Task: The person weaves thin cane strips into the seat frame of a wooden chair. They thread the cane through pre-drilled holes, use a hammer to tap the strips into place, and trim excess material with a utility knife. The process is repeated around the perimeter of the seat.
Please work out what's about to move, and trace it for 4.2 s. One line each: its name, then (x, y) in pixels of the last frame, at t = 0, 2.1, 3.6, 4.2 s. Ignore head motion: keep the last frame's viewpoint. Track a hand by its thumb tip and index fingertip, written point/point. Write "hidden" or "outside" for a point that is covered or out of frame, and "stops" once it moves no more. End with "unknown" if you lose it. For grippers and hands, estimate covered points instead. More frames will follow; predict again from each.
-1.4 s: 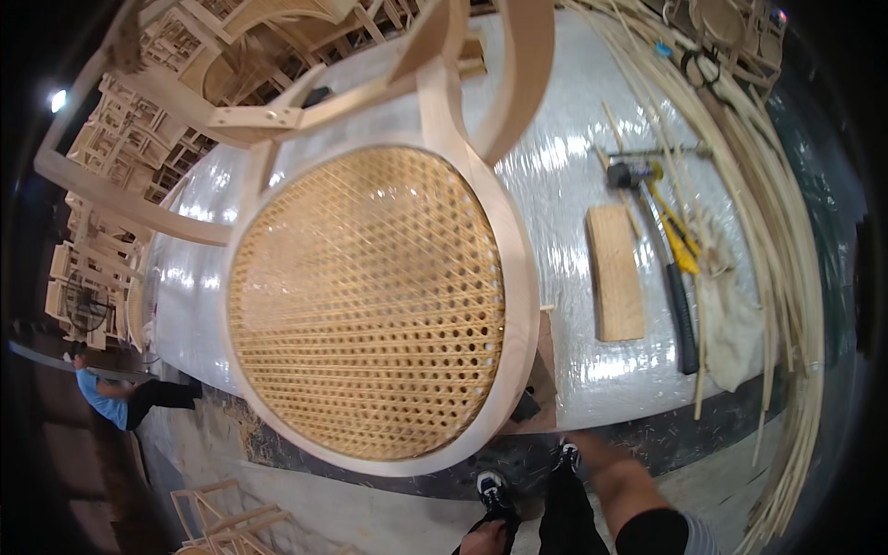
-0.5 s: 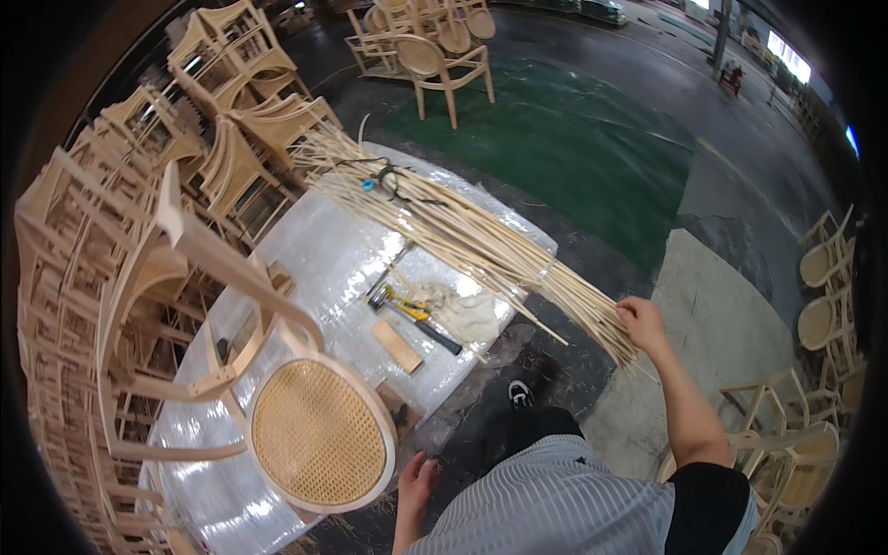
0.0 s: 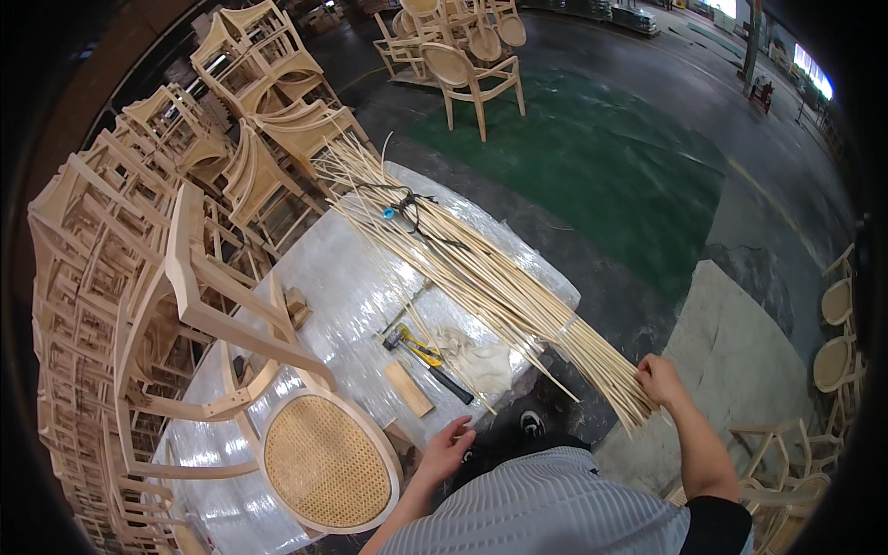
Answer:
long cane strip: hidden (709, 533) outside outside
left hand: (473, 432)/(471, 417) (677, 425)/(683, 418) outside/(294, 554) outside

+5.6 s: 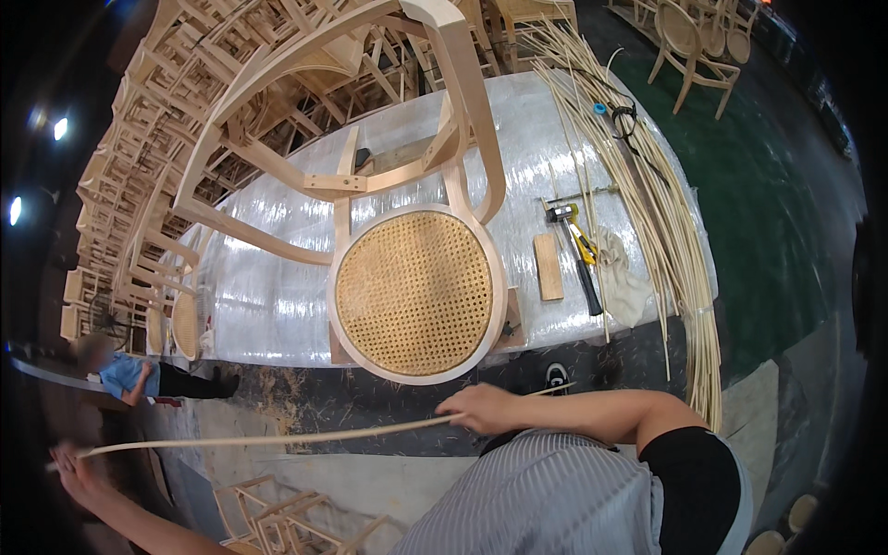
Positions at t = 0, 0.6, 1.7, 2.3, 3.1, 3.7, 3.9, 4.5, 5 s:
long cane strip: (312, 437) (423, 434) (541, 308) (546, 310) (544, 317) (545, 328) (548, 320) (544, 334) (542, 345)
yellow utility knife: (581, 244) (581, 244) (601, 234) (602, 220) (618, 186) (570, 187) (609, 171) (574, 259) (586, 275)
off-white rag: (620, 284) (620, 284) (620, 284) (649, 284) (639, 264) stops
thin metal rod tool with knob end: (580, 194) (580, 194) (580, 194) (580, 194) (580, 194) (550, 190) (560, 189) stops
right hand: (451, 425)/(438, 410) (495, 395)/(499, 386) (602, 243)/(610, 238) (604, 235)/(614, 232) (625, 201)/(628, 197) (568, 203)/(573, 197) (600, 194)/(606, 190) (575, 276)/(579, 261) (586, 289)/(586, 277)

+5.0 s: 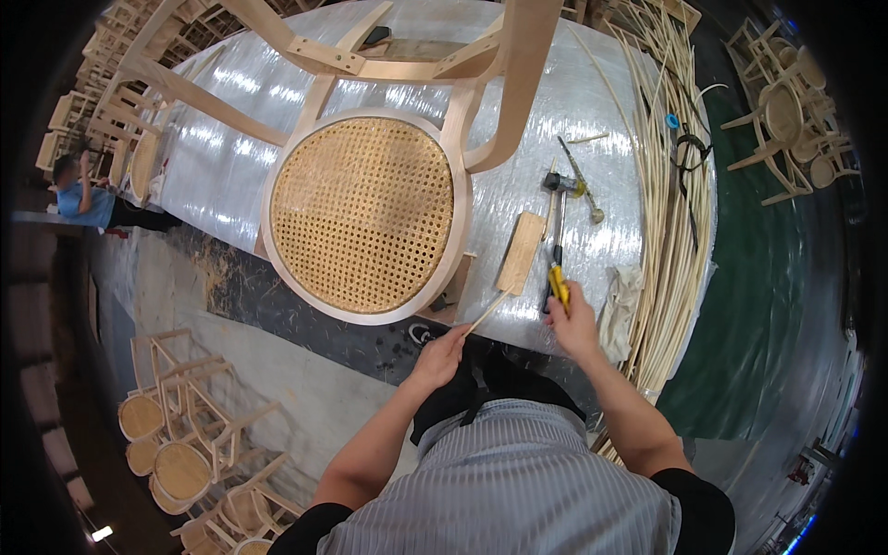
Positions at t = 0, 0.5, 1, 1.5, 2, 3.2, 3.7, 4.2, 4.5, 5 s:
long cane strip: (475, 326) (348, 437) (367, 418) (369, 413) (356, 440) (397, 413) (402, 395) (405, 393) (411, 390) (412, 397)
yellow utility knife: (558, 284) (540, 313) (538, 314) (538, 314) (539, 312) (546, 308) stops
left hand: (461, 342)/(468, 326) (463, 337)/(467, 324) (462, 335)/(465, 326) (463, 336)/(467, 326) (500, 318)/(496, 302) (505, 303)/(503, 299) (509, 303)/(505, 301) (507, 303)/(506, 305) (513, 307)/(511, 308) (515, 304)/(510, 303)
right hand: (550, 298)/(557, 285) (537, 331)/(545, 311) (537, 330)/(542, 311) (539, 329)/(544, 309) (539, 327)/(549, 320) (548, 323)/(558, 312) stops

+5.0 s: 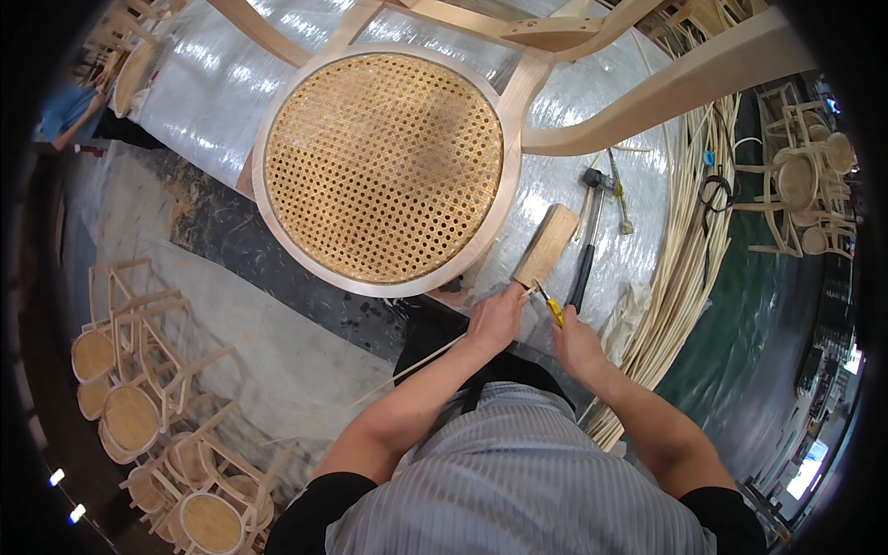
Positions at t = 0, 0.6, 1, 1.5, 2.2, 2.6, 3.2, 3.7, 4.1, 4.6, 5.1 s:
long cane strip: (397, 377) (527, 291) (527, 293) (326, 444) (529, 290) (349, 429) (397, 372) (512, 326) (490, 309) (347, 233) (186, 191)
yellow utility knife: (554, 309) (555, 307) (554, 307) (553, 307) (556, 304) (551, 300) (556, 297) (612, 271) (606, 283) stops
left hand: (524, 297)/(518, 294) (526, 294)/(523, 293) (525, 295)/(522, 297) (523, 296)/(520, 297) (526, 291)/(521, 292) (523, 287)/(518, 292) (523, 289)/(521, 293) (510, 324)/(520, 329) (481, 319)/(490, 323) (329, 258)/(347, 255) (300, 110)/(312, 103)
right hand: (554, 325)/(565, 319) (555, 325)/(567, 318) (555, 326)/(567, 317) (553, 323)/(564, 314) (556, 321)/(568, 315) (551, 318)/(563, 311) (554, 317)/(566, 308) (605, 284)/(623, 264) (551, 305)/(557, 271) (430, 173)/(428, 165) (423, 120)/(429, 117)

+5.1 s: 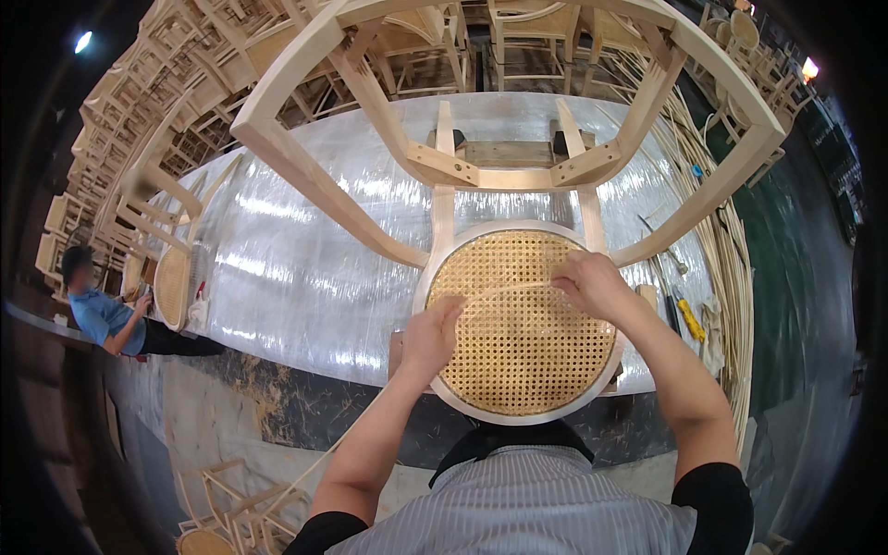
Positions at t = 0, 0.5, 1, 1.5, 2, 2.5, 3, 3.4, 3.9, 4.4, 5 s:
long cane strip: (372, 404) (468, 224) (362, 328) (379, 312) (386, 282) (396, 281) (400, 275) (380, 285) (387, 281) (375, 294) (372, 294)
black-handled mallet: (670, 302) (670, 302) (670, 302) (670, 302) (670, 302) (670, 302) (670, 302) (670, 302) (666, 299) (680, 295) (686, 315)
left hand: (457, 308)/(459, 299) (444, 235)/(451, 226) (429, 265)/(445, 243) (467, 260)/(494, 234) (468, 250)/(493, 237) (475, 246)/(491, 237) (465, 248)/(486, 234) (449, 254)/(475, 237) (463, 254)/(490, 234) stops
right hand: (558, 283)/(558, 279) (526, 218)/(525, 216) (513, 228)/(508, 223) (512, 233)/(507, 230) (534, 203)/(531, 197) (518, 226)/(516, 217) (506, 237)/(506, 225) (544, 261)/(540, 249) (670, 327)/(681, 318) (683, 323)/(684, 319) (676, 346)/(677, 352)

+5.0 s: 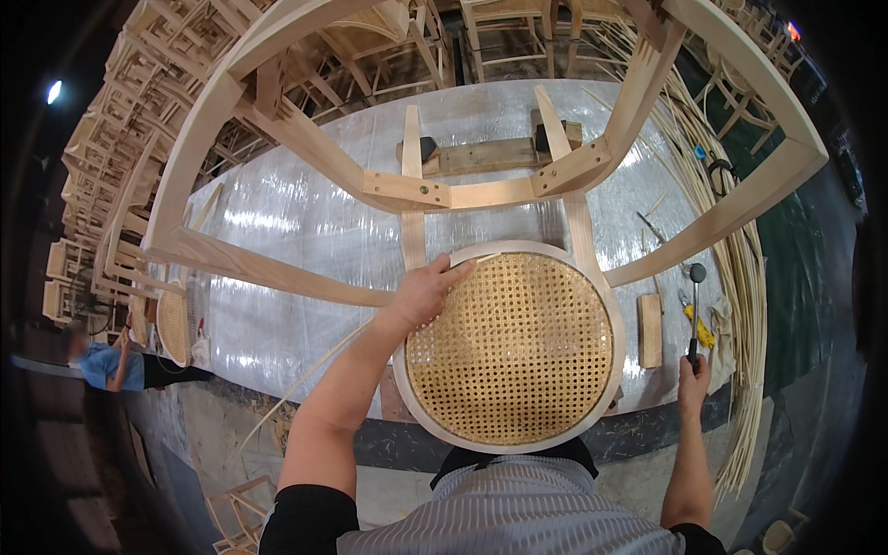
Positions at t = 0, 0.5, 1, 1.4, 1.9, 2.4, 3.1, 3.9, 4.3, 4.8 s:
black-handled mallet: (695, 322) (674, 358) (558, 293) (546, 290) (543, 290) (547, 289) (549, 292) (543, 293) (536, 292) (542, 295)
right hand: (685, 356)/(686, 362) (656, 391)/(654, 395) (569, 340)/(571, 334) (555, 334)/(559, 329) (552, 331)/(559, 327) (556, 332)/(562, 329) (555, 332)/(561, 327) (550, 333)/(557, 325) stops

